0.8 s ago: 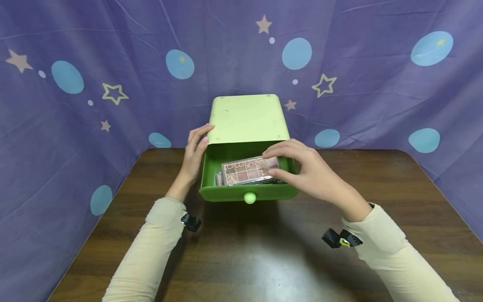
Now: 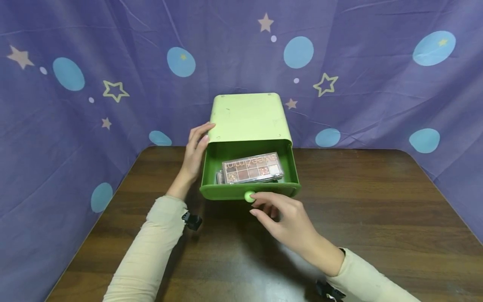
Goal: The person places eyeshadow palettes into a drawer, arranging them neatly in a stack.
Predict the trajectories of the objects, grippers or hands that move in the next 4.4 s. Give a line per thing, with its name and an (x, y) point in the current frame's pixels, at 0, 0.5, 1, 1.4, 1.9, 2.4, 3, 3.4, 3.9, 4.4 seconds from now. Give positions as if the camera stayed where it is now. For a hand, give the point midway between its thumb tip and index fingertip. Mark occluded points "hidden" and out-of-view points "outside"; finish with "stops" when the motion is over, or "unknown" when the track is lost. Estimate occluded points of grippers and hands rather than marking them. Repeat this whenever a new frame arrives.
pink-brown eyeshadow palette: (252, 169) (252, 169) (252, 169) (253, 159) (252, 153) (253, 148) (252, 142) hidden hidden hidden
green plastic drawer with round knob: (250, 176) (250, 176) (250, 174) (251, 170) (251, 165) (251, 160) (249, 154) (248, 150) stops
right hand: (246, 205) (244, 201) (244, 198) (246, 188) (244, 179) (244, 170) (241, 162) (242, 156) stops

